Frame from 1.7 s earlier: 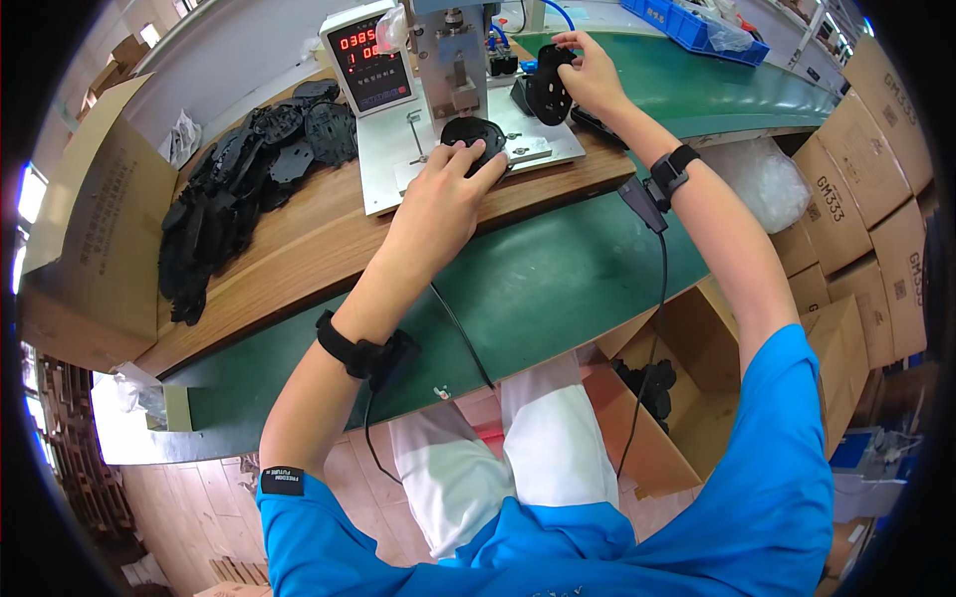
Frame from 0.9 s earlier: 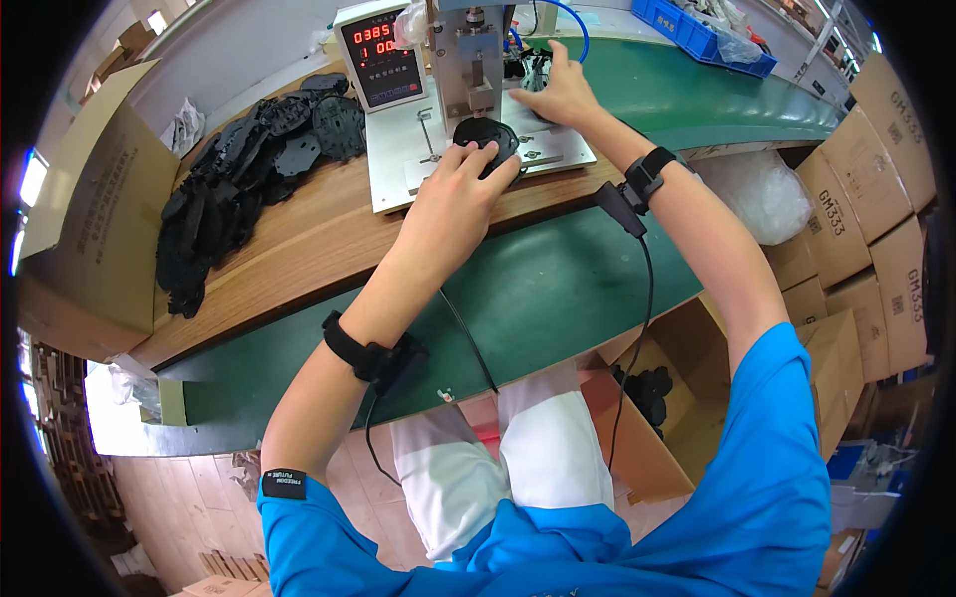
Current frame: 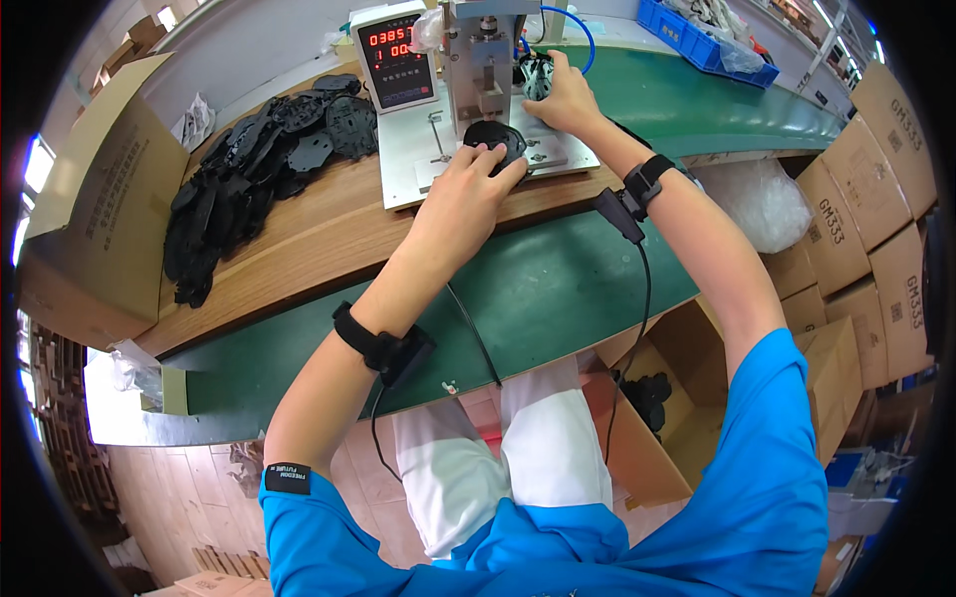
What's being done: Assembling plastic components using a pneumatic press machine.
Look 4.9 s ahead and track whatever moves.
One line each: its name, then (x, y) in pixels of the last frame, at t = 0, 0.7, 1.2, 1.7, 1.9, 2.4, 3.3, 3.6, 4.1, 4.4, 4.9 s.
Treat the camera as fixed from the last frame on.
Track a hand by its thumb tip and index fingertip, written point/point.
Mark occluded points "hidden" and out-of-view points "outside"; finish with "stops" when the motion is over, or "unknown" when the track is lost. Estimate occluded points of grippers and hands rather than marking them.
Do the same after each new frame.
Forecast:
black plastic mouse base: (538, 76) (554, 77) (569, 78) (679, 408) (657, 396) (649, 397) hidden hidden hidden hidden hidden
black plastic mouse base: (494, 146) (495, 146) (497, 151) (491, 145) (498, 148) (500, 145) (494, 147) (496, 150) (494, 147) (499, 148) (519, 140)
left hand: (486, 194)/(518, 161) (486, 191)/(517, 160) (490, 191)/(524, 161) (475, 177)/(503, 146) (484, 184)/(506, 161) (490, 179)/(502, 155) (487, 183)/(500, 159) (485, 186)/(505, 159) (485, 189)/(503, 162) (491, 187)/(507, 158) (510, 174)/(521, 153)

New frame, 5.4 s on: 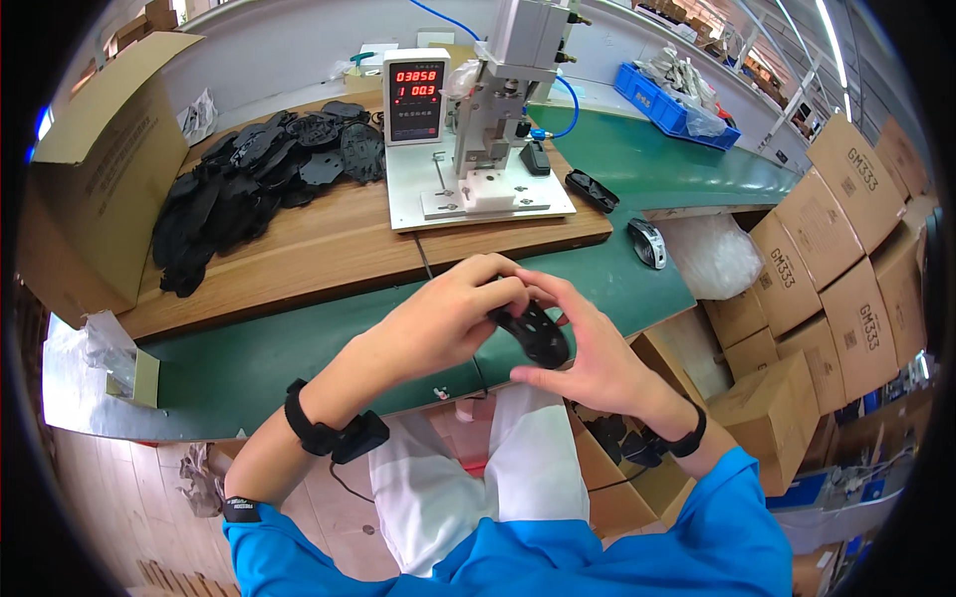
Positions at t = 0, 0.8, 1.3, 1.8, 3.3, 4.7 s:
black plastic mouse base: (530, 328) (560, 131) (545, 139) (548, 137) (712, 342) (440, 334)
left hand: (486, 327)/(517, 312) (353, 277)/(373, 229) (352, 277)/(372, 241) (349, 280)/(370, 248) (317, 257)/(321, 226) (404, 348)/(419, 341)
right hand: (522, 375)/(524, 275) (530, 156)/(569, 103) (523, 162)/(560, 113) (525, 157)/(567, 119) (685, 351)/(710, 342) (528, 382)/(521, 336)

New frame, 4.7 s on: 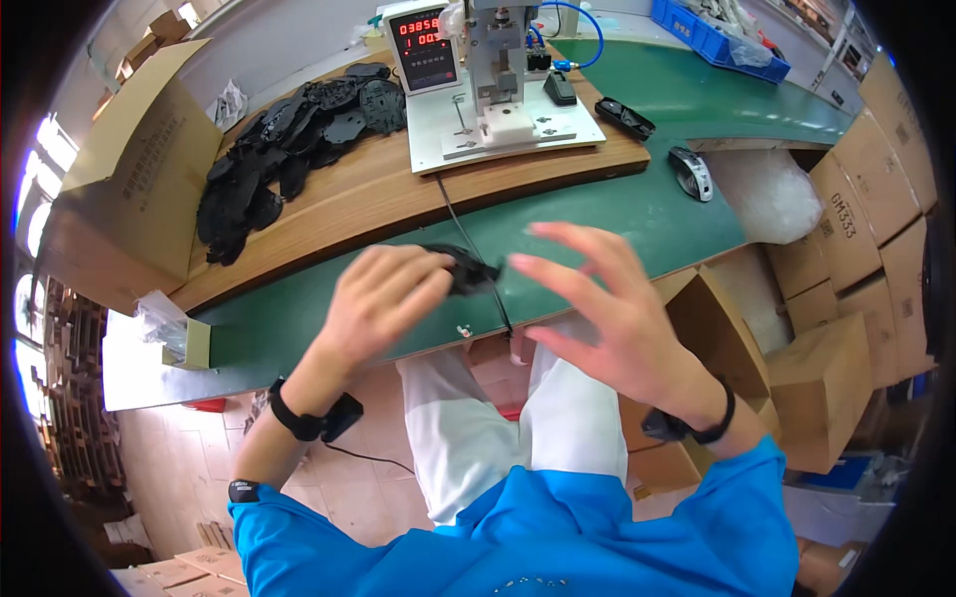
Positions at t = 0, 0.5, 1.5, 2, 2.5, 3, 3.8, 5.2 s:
black plastic mouse base: (460, 270) (526, 137) (527, 119) (524, 123) (521, 123) (522, 124) (522, 124) (606, 218)
black plastic mouse base: hidden (264, 209) (264, 209) (264, 209) (290, 218) (297, 220) (348, 202) (381, 182)
left hand: (426, 286)/(436, 277) (359, 210)/(351, 163) (362, 222)/(352, 183) (311, 203)/(297, 180) (309, 220)/(290, 200) (308, 228)/(295, 215) (360, 238)/(348, 196) (373, 197)/(383, 172)
right hand: (546, 320)/(528, 268) (539, 154)/(527, 135) (551, 148)/(529, 126) (550, 152)/(529, 130) (545, 150)/(525, 128) (546, 151)/(526, 129) (546, 150)/(526, 130) (625, 238)/(620, 214)

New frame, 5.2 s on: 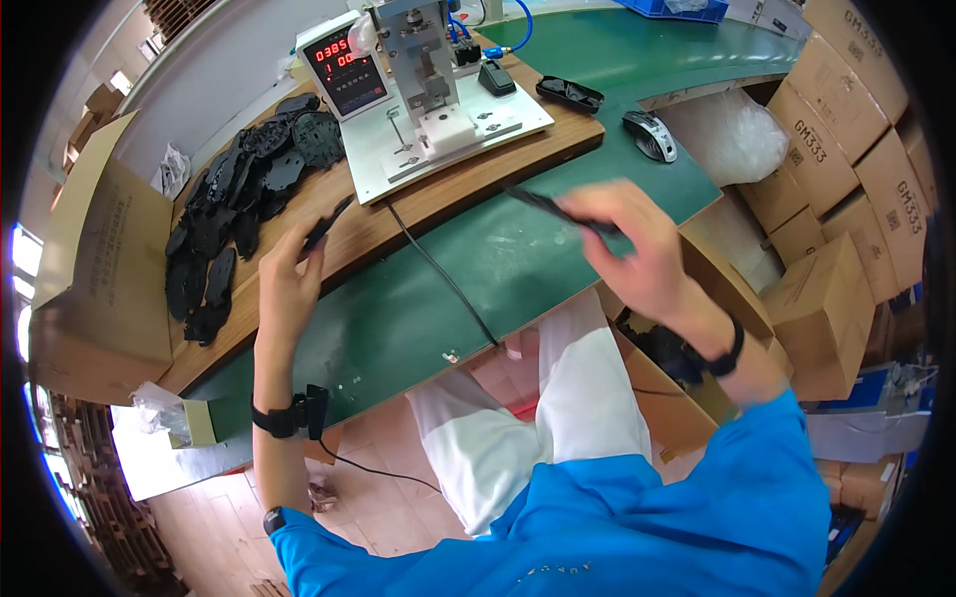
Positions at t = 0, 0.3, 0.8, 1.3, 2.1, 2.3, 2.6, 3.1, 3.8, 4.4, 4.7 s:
black plastic mouse base: (562, 212) (659, 344) (671, 359) (657, 346) hidden hidden hidden hidden hidden hidden hidden
black plastic mouse base: (326, 227) (432, 152) (442, 127) (445, 126) (444, 130) (446, 127) (451, 132) (449, 131) (444, 131) (710, 289) (686, 352)
black plastic mouse base: (220, 278) (220, 278) (220, 278) (220, 278) (220, 278) (220, 278) (220, 278) (218, 267) (325, 250) (443, 132) (451, 127)
left hand: (322, 244)/(325, 216) (425, 190)/(446, 156) (446, 160)/(462, 128) (449, 161)/(463, 128) (439, 163)/(447, 137) (448, 160)/(448, 130) (375, 196)/(354, 158) (226, 279)/(205, 277) (330, 258)/(325, 240) (430, 170)/(455, 134) (442, 161)/(462, 128)
right hand: (586, 228)/(574, 205) (676, 351)/(674, 338) (674, 371)/(673, 362) (646, 357)/(650, 347) (500, 189)/(482, 149) (478, 152)/(464, 131) (483, 155)/(462, 133) (476, 153)/(457, 134) (473, 141)/(460, 132) (702, 300)/(706, 285) (683, 355)/(684, 345)

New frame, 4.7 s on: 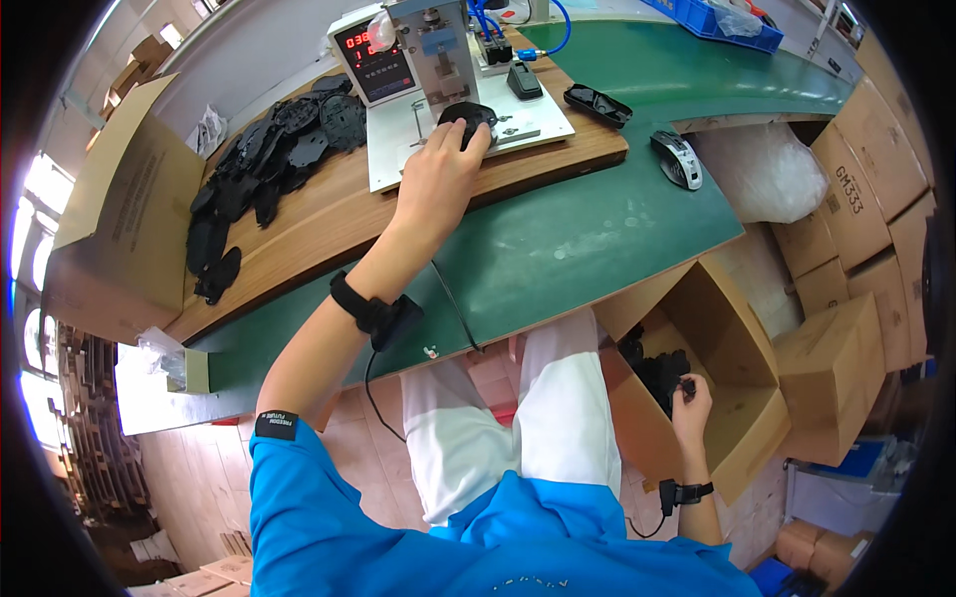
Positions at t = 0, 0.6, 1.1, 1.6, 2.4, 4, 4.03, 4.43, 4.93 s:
black plastic mouse base: (684, 387) (664, 377) (661, 377) hidden hidden hidden hidden hidden hidden
black plastic mouse base: (468, 125) (467, 121) (462, 125) (463, 128) (466, 132) (514, 168) (527, 186) (653, 362) (660, 376)
black plastic mouse base: (224, 270) (224, 270) (224, 270) (224, 270) (224, 270) (408, 167) (418, 164) (463, 123) (467, 124)
left hand: (459, 158)/(481, 127) (467, 157)/(481, 130) (452, 169)/(475, 134) (454, 162)/(472, 125) (453, 175)/(459, 139) (393, 202)/(396, 176) (407, 196)/(414, 169) (457, 151)/(470, 129) (462, 161)/(471, 134)
right hand: (682, 388)/(684, 379) (663, 385)/(667, 375) (648, 381)/(652, 377) (621, 348)/(612, 344) (501, 152)/(488, 127) (532, 177)/(522, 151) (548, 205)/(539, 176) (657, 376)/(664, 360) (664, 387)/(666, 376)

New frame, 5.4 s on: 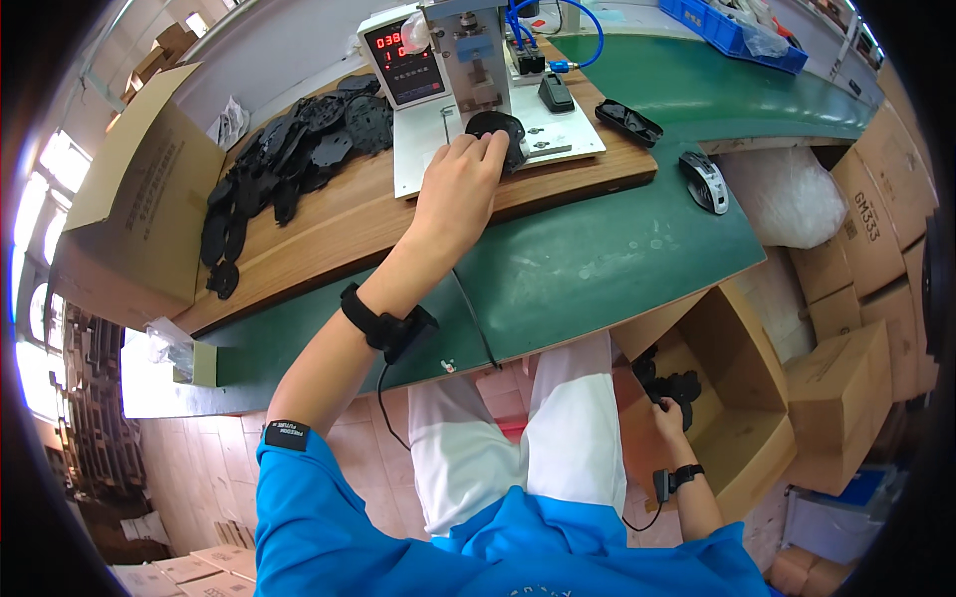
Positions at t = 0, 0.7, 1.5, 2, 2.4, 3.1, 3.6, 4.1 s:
black plastic mouse base: (223, 279) (223, 279) (223, 279) (250, 274) (251, 271) (303, 273) (362, 248) (366, 247)
left hand: (486, 169)/(502, 139) (486, 169)/(494, 144) (263, 259)/(246, 244) (259, 277)/(250, 265) (260, 282)/(253, 262) (311, 286)/(311, 253) (364, 281)/(375, 246) (364, 283)/(376, 244)
right hand: (655, 406)/(661, 398) (541, 193)/(527, 143) (532, 165)/(519, 145) (528, 164)/(514, 144) (530, 166)/(516, 147) stops

